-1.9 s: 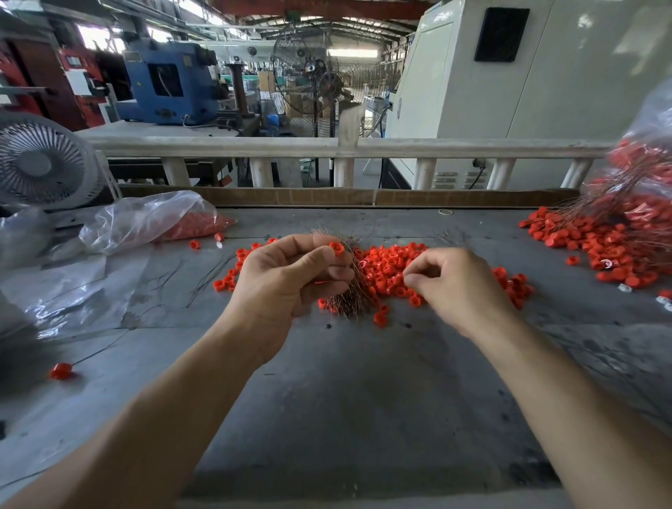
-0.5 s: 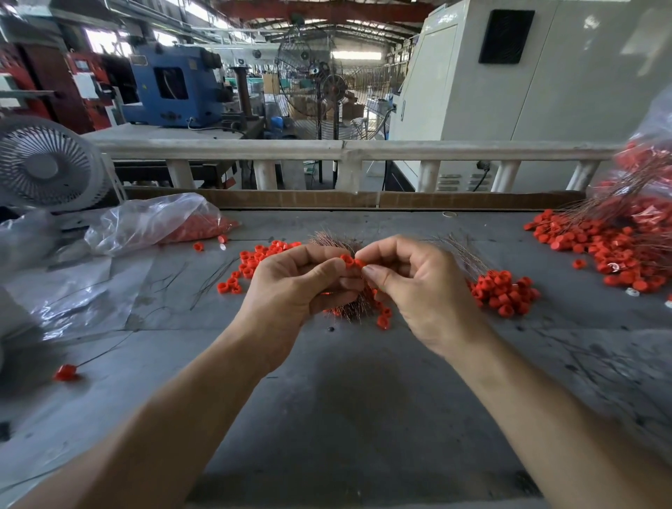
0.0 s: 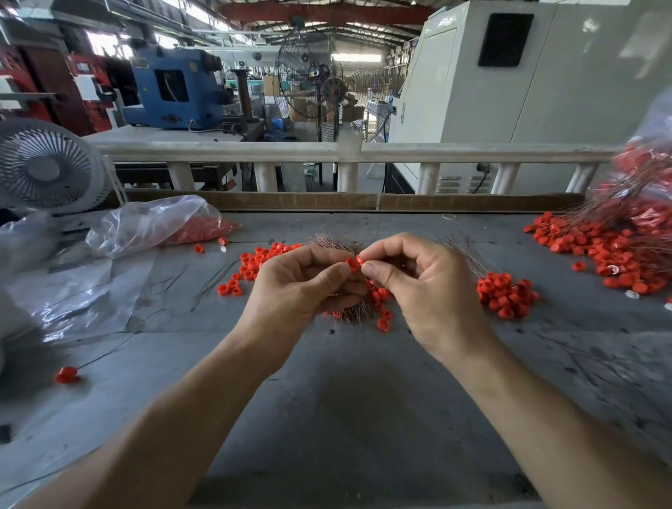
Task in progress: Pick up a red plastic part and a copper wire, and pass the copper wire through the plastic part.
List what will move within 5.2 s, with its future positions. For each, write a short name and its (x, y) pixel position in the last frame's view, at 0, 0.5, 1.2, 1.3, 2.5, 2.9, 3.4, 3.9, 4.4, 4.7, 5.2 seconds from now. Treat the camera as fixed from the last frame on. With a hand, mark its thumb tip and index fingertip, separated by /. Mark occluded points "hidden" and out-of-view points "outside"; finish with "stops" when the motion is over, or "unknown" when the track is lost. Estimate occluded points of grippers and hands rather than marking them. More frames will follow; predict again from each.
red plastic cap: (353, 263) (355, 266) (348, 262) (346, 260) (354, 264) (350, 265) (348, 271) (349, 273) (346, 276) (345, 277) (344, 282)
thin copper wire: hidden hidden hidden hidden hidden hidden hidden (323, 251) (311, 241) (317, 245) (330, 255)
left hand: (347, 268)/(354, 262) (351, 273)/(355, 264) (347, 267)/(354, 260) (345, 266)/(351, 261) (342, 266)/(352, 276) (337, 266)/(346, 269) (337, 264)/(342, 270) (338, 268)/(339, 273) (337, 271)/(342, 277) (335, 271)/(341, 278) (332, 271)/(334, 273)
right hand: (363, 266)/(361, 260) (361, 273)/(357, 264) (360, 269)/(351, 254) (357, 270)/(349, 253) (361, 264)/(360, 264) (346, 269)/(354, 260) (349, 276)/(344, 259) (344, 281)/(343, 267) (353, 278)/(342, 267) (351, 281)/(340, 270) (348, 283)/(338, 275)

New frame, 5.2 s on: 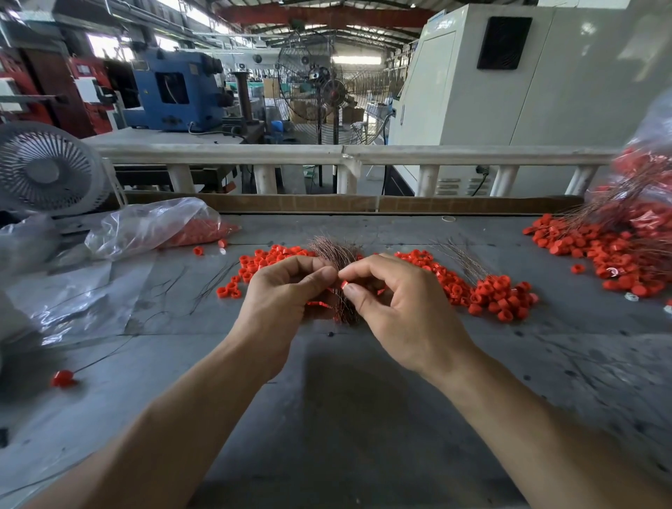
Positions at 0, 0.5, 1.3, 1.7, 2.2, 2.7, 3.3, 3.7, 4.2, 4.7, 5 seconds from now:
thin copper wire: (330, 257) (357, 222) (471, 254) hidden hidden hidden hidden hidden hidden hidden hidden
left hand: (332, 273)/(334, 275) (315, 269)/(324, 267) (299, 275)/(309, 274) (292, 286)/(299, 289) (308, 310)/(285, 315) (305, 314)/(292, 309) (298, 302)/(295, 306) (301, 293)/(296, 297) (297, 283)/(300, 277) (300, 282)/(305, 277) (301, 280)/(305, 273)
right hand: (348, 285)/(338, 277) (390, 264)/(384, 253) (499, 276)/(494, 270) (383, 293)/(380, 287) (346, 304)/(345, 281) (344, 296)/(341, 287) (333, 305)/(326, 288) (329, 310)/(324, 301) (317, 311)/(327, 310) (339, 305)/(327, 291) (325, 315)/(320, 311)

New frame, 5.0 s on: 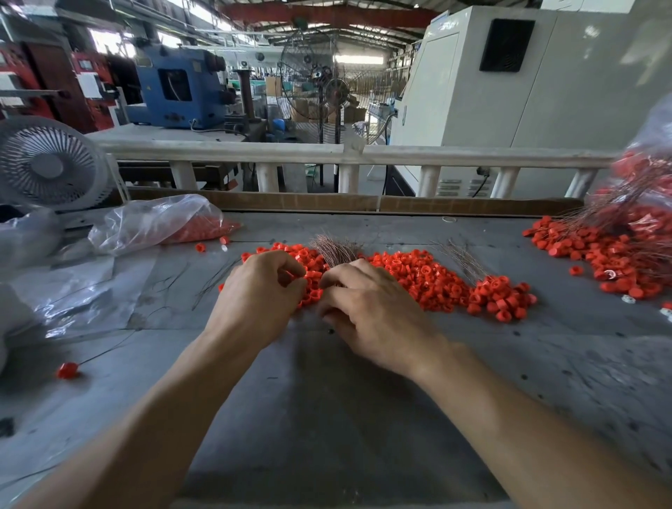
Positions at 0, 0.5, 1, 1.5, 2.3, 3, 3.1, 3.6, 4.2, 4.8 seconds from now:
red plastic cap: hidden hidden (339, 266) (340, 263) (345, 266) (349, 268) (348, 267) (347, 262) (324, 246) (308, 241)
thin copper wire: hidden (404, 222) (361, 255) (352, 264) (353, 269) (357, 269) (357, 268) (357, 269) (352, 287) (374, 314)
left hand: (302, 278)/(306, 271) (316, 282)/(326, 261) (334, 279)/(341, 256) (339, 277)/(339, 257) (340, 280)/(343, 261) (338, 274)/(345, 261) (338, 274)/(344, 259) (338, 268)/(345, 257) (317, 251)/(324, 246) (305, 245)/(308, 241)
right hand: (325, 313)/(321, 309) (428, 211)/(415, 210) (374, 257)/(372, 261) (358, 270)/(356, 271) (355, 274)/(353, 279) (359, 273)/(358, 277) (360, 272)/(357, 278) (366, 270)/(355, 266) (370, 272)/(354, 283) (427, 273)/(427, 281)

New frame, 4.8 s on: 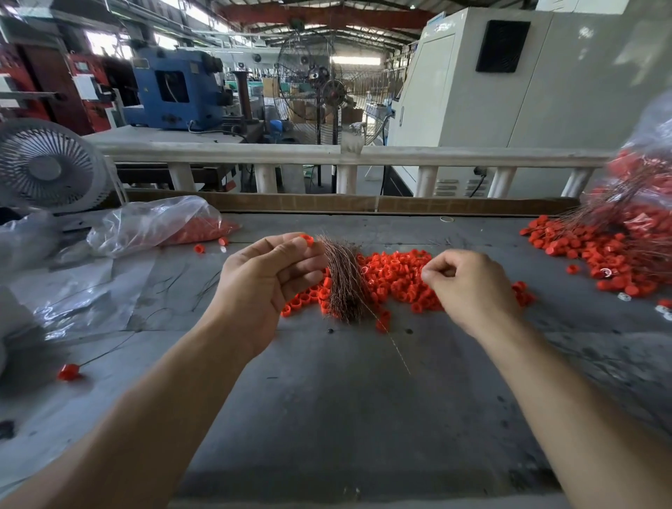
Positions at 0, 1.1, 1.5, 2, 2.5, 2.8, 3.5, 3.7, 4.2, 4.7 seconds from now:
red plastic cap: (307, 240) (341, 260) (351, 265) (352, 263) (350, 264) (351, 263) (353, 268) stops
small red plastic insert: hidden (382, 256) (361, 256) hidden hidden hidden hidden hidden hidden hidden
left hand: (303, 244)/(306, 240) (338, 263)/(337, 261) (345, 272)/(346, 266) (347, 272)/(348, 263) (347, 272)/(349, 263) (347, 272)/(348, 263) (346, 272)/(353, 271) (341, 270)/(354, 275) stops
right hand: (425, 272)/(425, 280) (385, 264)/(383, 255) (364, 261)/(365, 261) (361, 267)/(359, 261) (361, 268)/(355, 263) (361, 268)/(354, 262) (354, 273)/(357, 268) (354, 276)/(359, 269) (352, 272)/(357, 270) (362, 273)/(363, 279)

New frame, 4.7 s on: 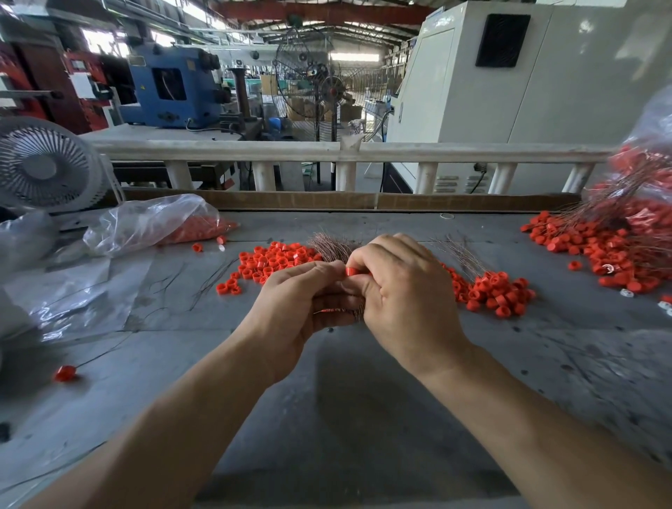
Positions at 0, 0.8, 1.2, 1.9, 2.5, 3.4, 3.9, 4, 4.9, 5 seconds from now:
thin copper wire: hidden hidden hidden hidden hidden (323, 259) (453, 225) (464, 249) hidden hidden
left hand: (338, 268)/(355, 277) (332, 266)/(344, 269) (335, 269)/(341, 269) (332, 269)/(334, 272) (321, 263)/(322, 268) (312, 256)/(315, 257) (306, 268)/(314, 264) (306, 268)/(315, 265) (313, 281)/(319, 282) (317, 288)/(319, 290)
right hand: (362, 271)/(362, 277) (347, 275)/(347, 260) (348, 273)/(344, 261) (347, 285)/(340, 269) (343, 292)/(335, 282) (349, 293)/(342, 286) (471, 252)/(467, 245) (484, 259)/(479, 252) (440, 263)/(437, 258) (398, 279)/(397, 277)

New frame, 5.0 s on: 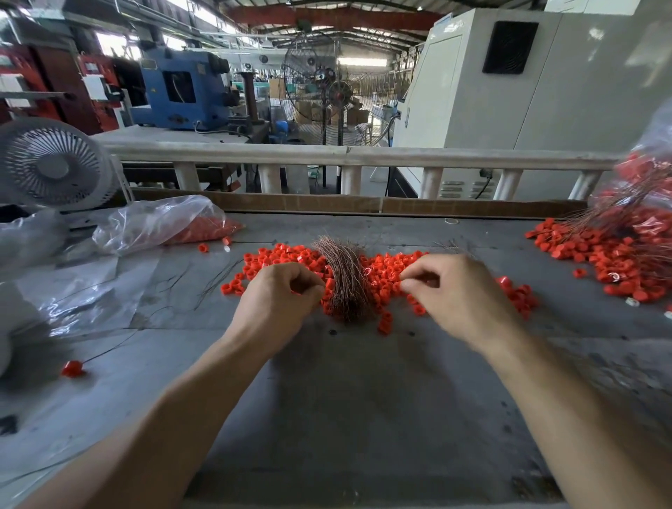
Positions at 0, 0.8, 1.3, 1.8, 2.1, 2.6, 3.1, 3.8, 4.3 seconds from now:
red plastic cap: hidden hidden hidden hidden (258, 340) hidden hidden (341, 266) (335, 261)
thin copper wire: hidden hidden hidden hidden (366, 267) (402, 252) (359, 262) (351, 265) (345, 268)
left hand: (321, 290)/(323, 292) (331, 310)/(317, 321) (332, 301)/(312, 316) (339, 262)/(328, 296) (295, 282)/(262, 303) (288, 323)/(290, 317) (321, 281)/(328, 260) (335, 277)/(341, 244) (343, 276)/(337, 259)
right hand: (402, 283)/(401, 281) (351, 302)/(354, 290) (346, 301)/(341, 286) (338, 299)/(337, 297) (382, 254)/(377, 256) (403, 255)/(394, 250) (371, 264)/(360, 265) (359, 268)/(349, 269) (355, 271)/(344, 271)

